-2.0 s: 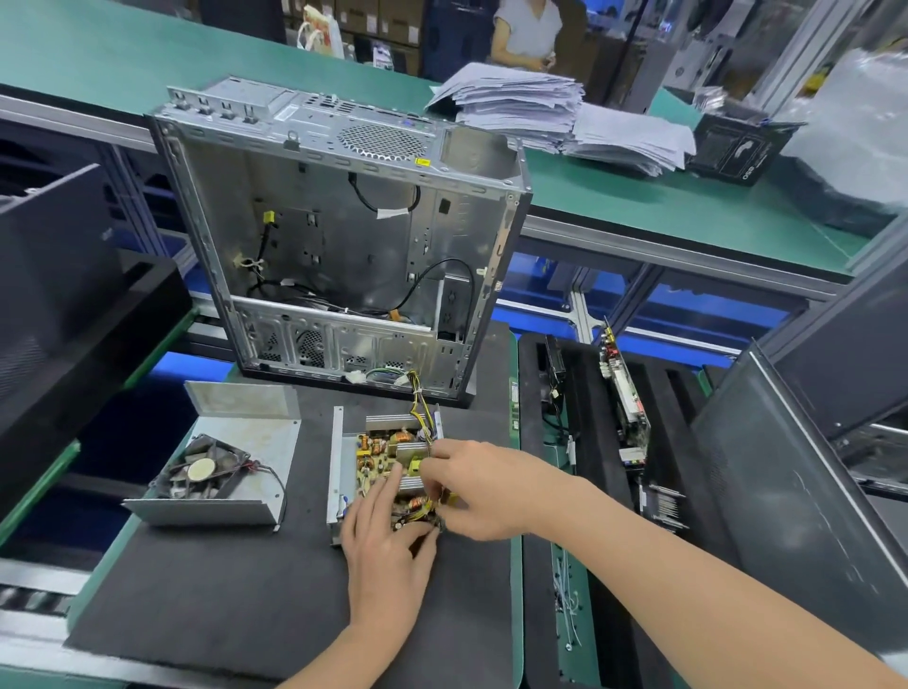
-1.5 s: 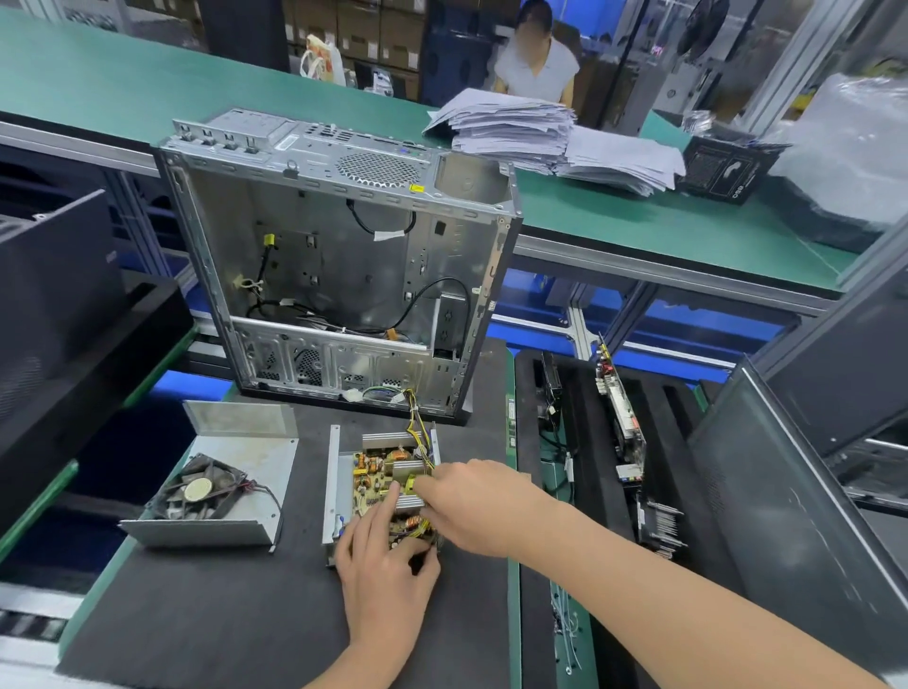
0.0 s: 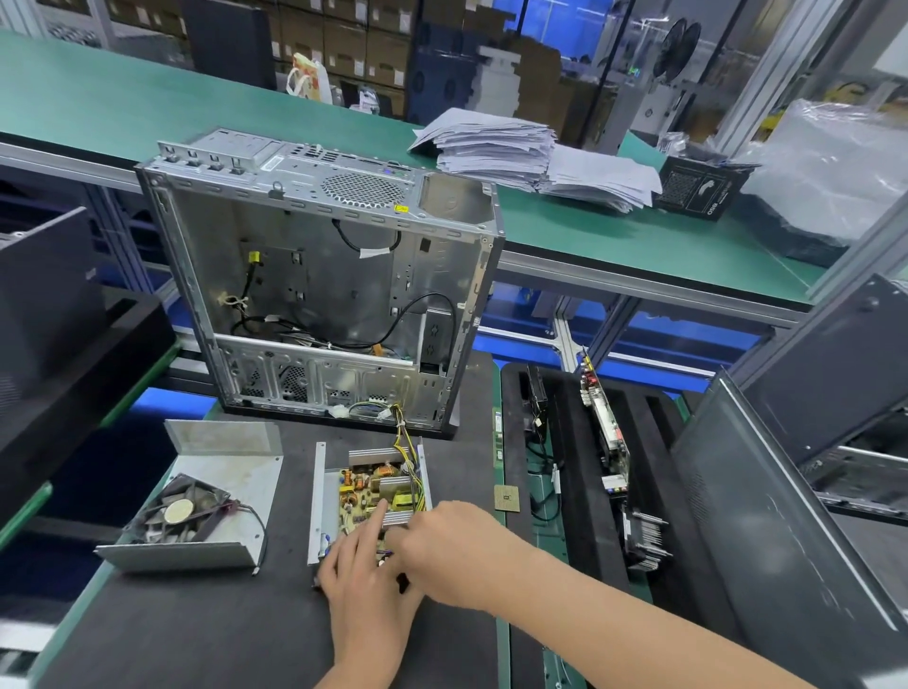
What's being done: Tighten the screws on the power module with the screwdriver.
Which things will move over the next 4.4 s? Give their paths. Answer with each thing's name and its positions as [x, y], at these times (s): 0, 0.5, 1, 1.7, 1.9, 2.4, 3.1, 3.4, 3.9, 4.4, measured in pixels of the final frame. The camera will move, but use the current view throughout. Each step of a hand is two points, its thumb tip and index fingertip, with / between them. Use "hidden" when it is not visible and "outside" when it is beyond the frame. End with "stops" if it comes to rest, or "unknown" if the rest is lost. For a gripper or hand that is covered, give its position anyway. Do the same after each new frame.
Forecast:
left hand: [423, 603]/[412, 569] [416, 597]/[411, 541] [424, 593]/[423, 580] [413, 592]/[414, 586] [416, 587]/[419, 586] [425, 582]/[421, 582] [423, 585]/[417, 587] [421, 593]/[418, 586] [413, 562]/[414, 535] [400, 562]/[410, 547]
right hand: [420, 544]/[410, 538] [428, 573]/[405, 571] [424, 516]/[444, 515] [434, 511]/[437, 514] [434, 514]/[436, 517] [433, 523]/[432, 522] [442, 532]/[427, 533] [446, 543]/[420, 540] [443, 567]/[416, 558] [444, 569]/[419, 564]

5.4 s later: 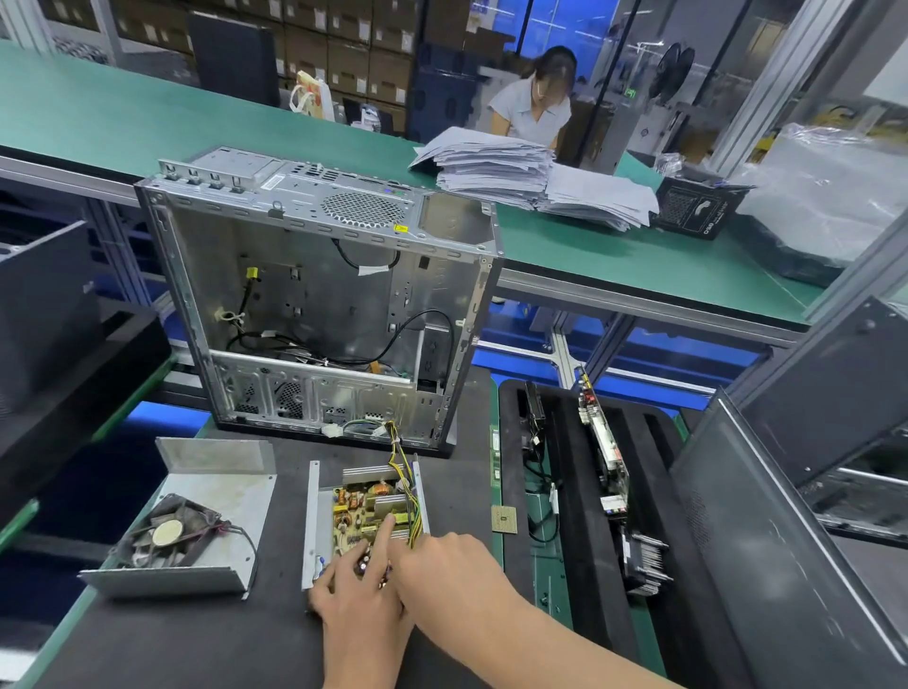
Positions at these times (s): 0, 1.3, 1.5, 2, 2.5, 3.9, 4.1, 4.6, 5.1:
yellow and black screwdriver: hidden hidden hidden [433, 555] [430, 562] [422, 561] [422, 559] [420, 554] [454, 475]
left hand: [403, 597]/[409, 569] [414, 588]/[413, 601] [417, 594]/[411, 611] [391, 625]/[405, 613] [387, 627]/[403, 612] [383, 624]/[403, 606] [382, 624]/[404, 606] [378, 636]/[400, 617] [336, 487]/[319, 453]
right hand: [425, 569]/[399, 527] [438, 555]/[429, 544] [437, 546]/[437, 553] [446, 550]/[427, 554] [444, 553]/[422, 557] [439, 554]/[414, 560] [437, 547]/[413, 545] [424, 547]/[413, 539] [442, 438]/[442, 463]

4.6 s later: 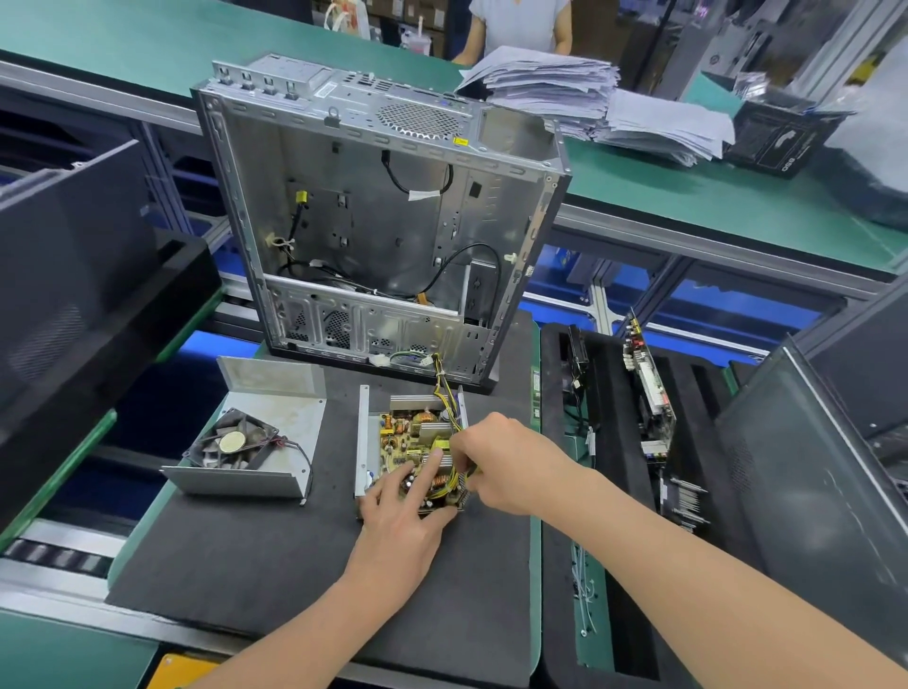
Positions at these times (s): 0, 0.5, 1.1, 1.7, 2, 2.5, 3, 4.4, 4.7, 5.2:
yellow and black screwdriver: [467, 476] [501, 406] [515, 439] [515, 433] [514, 438] [510, 430] [508, 432] [493, 419] [496, 431] [515, 426]
open power module with circuit board and wires: [411, 449] [416, 460] [412, 464] [419, 472] [420, 473] [417, 473] [424, 472] [424, 469] [428, 461] [436, 461]
left hand: [423, 547]/[444, 532] [386, 410]/[369, 379] [375, 419]/[382, 384] [480, 396]/[453, 406] [474, 401]/[460, 407] [444, 380]/[446, 386] [485, 431]/[495, 413] [449, 525]/[420, 441] [455, 510]/[433, 436] [375, 484]/[453, 393]
right hand: [471, 470]/[460, 463] [491, 370]/[490, 394] [494, 408]/[502, 417] [475, 442]/[500, 424] [477, 448]/[499, 427] [472, 438]/[489, 412] [481, 445]/[483, 431] [481, 454]/[500, 435] [479, 470]/[503, 448] [497, 440]/[517, 446]

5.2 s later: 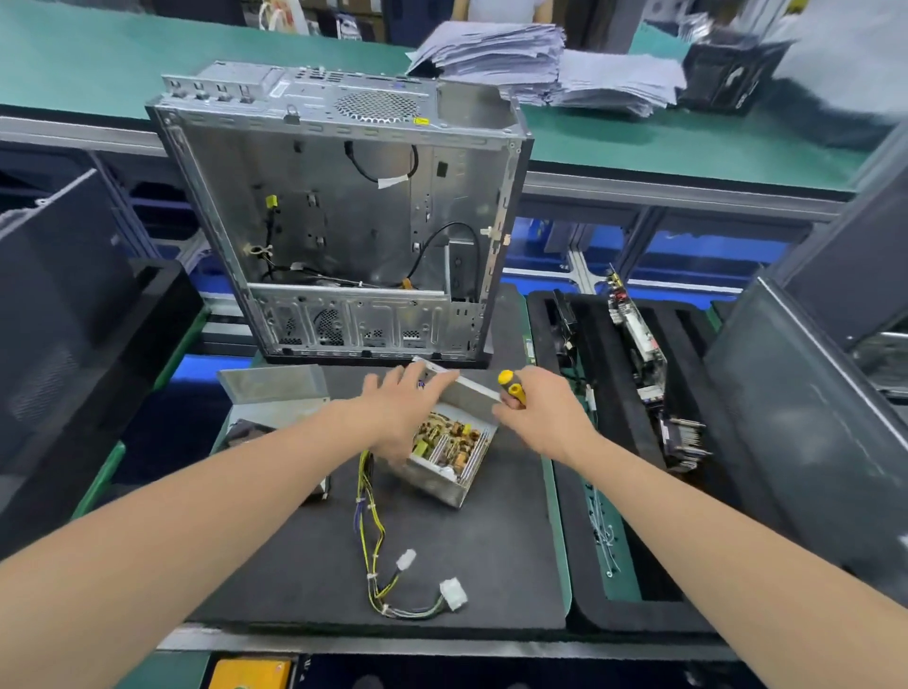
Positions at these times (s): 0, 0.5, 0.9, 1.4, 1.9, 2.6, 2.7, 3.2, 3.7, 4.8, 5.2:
yellow and black screwdriver: [516, 391] [524, 406] [510, 430] [449, 503] [454, 498] [464, 494] [466, 493] [473, 491] stops
open power module with circuit board and wires: [445, 438] [449, 420] [445, 420] [446, 422] [449, 424] [443, 420] stops
small screw: hidden hidden hidden hidden hidden hidden hidden hidden hidden [590, 450] [534, 414]
left hand: [391, 468]/[452, 370] [409, 388]/[424, 350] [418, 382]/[431, 367] [391, 383]/[422, 384] [412, 394]/[442, 406] [587, 475]/[607, 480] [577, 484]/[593, 481] [552, 483]/[570, 465] [548, 485]/[569, 468] [587, 449]/[591, 447] [525, 415]/[524, 418]
right hand: [501, 407]/[521, 409] [510, 441]/[525, 429] [510, 446]/[520, 449] [453, 510]/[444, 478] [469, 500]/[473, 483] [673, 492]/[661, 481] [664, 499]/[653, 490] [636, 544]/[619, 537] [626, 555]/[610, 542] [589, 452]/[585, 464] [537, 412]/[530, 429]

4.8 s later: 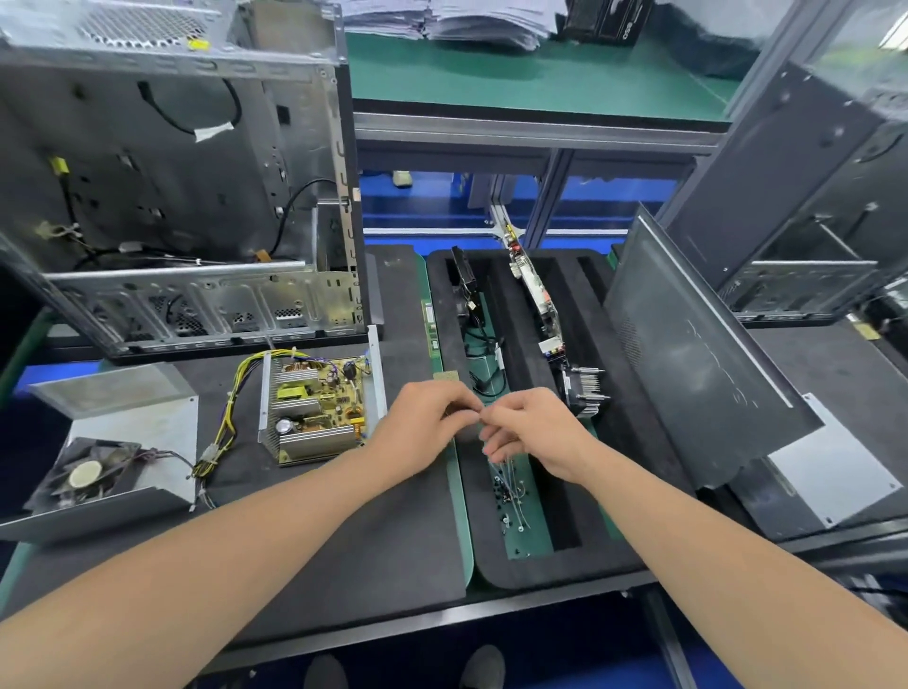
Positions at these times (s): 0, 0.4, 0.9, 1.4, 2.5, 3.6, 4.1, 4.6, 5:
yellow and black screwdriver: [343, 481] [343, 481] [315, 491] [281, 428] [302, 339] [273, 350] [281, 362] [258, 375] [239, 391]
small screw: [482, 413] [412, 386] [270, 386] [265, 381] [279, 371] [264, 381] [280, 407] [262, 423] hidden
left hand: [476, 414]/[480, 411] [401, 389]/[400, 392] [268, 393]/[264, 392] [267, 384]/[267, 394] [278, 377]/[278, 383] [269, 383]/[274, 388] [286, 408]/[286, 410] [235, 430]/[275, 420] [274, 461]/[253, 411]
right hand: [481, 416]/[479, 429] [415, 384]/[412, 402] [341, 477]/[339, 471] [302, 440]/[289, 414] [350, 316]/[357, 305] [314, 335]/[315, 321] [315, 333]/[326, 319] [294, 349]/[296, 332] [268, 376]/[258, 362]

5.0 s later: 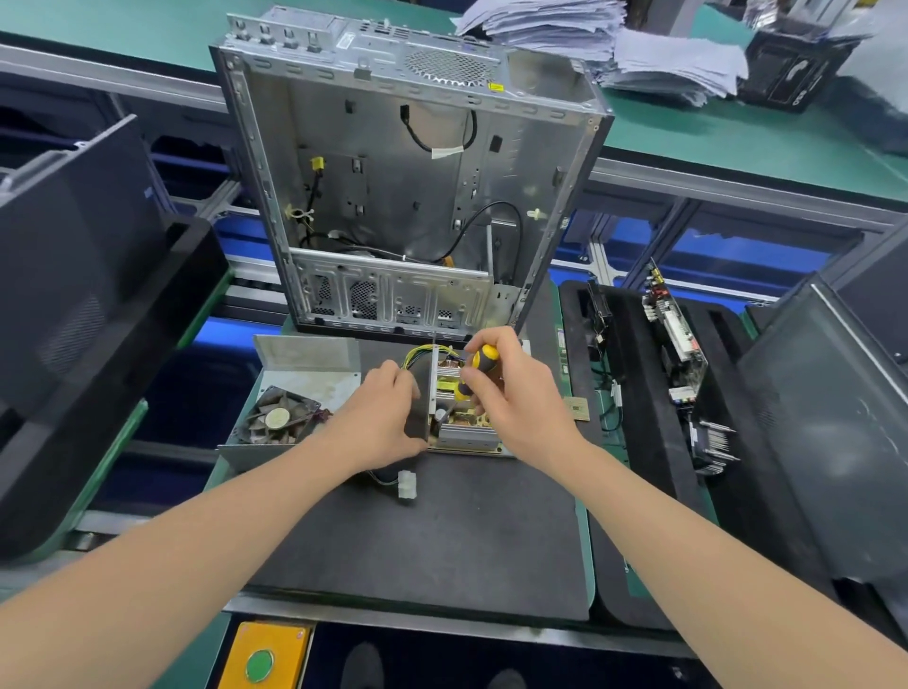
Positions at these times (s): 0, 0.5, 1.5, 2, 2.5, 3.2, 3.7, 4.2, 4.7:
yellow and black screwdriver: [471, 379] [451, 396] [443, 402] [437, 406] [431, 427] [441, 418] [433, 410] [430, 420] hidden
left hand: [428, 446]/[414, 397] [398, 434]/[397, 429] [433, 445]/[419, 447] [429, 450]/[419, 448] [429, 444]/[418, 448] [428, 450]/[421, 418] [424, 443]/[429, 413] [427, 445]/[421, 429] [430, 441]/[419, 449]
right hand: [467, 370]/[468, 356] [442, 396]/[443, 382] [438, 402]/[435, 391] [426, 404]/[431, 392] [437, 428]/[432, 426] [449, 425]/[440, 419] [429, 410]/[434, 398] [429, 412]/[434, 403] [438, 427]/[432, 423]

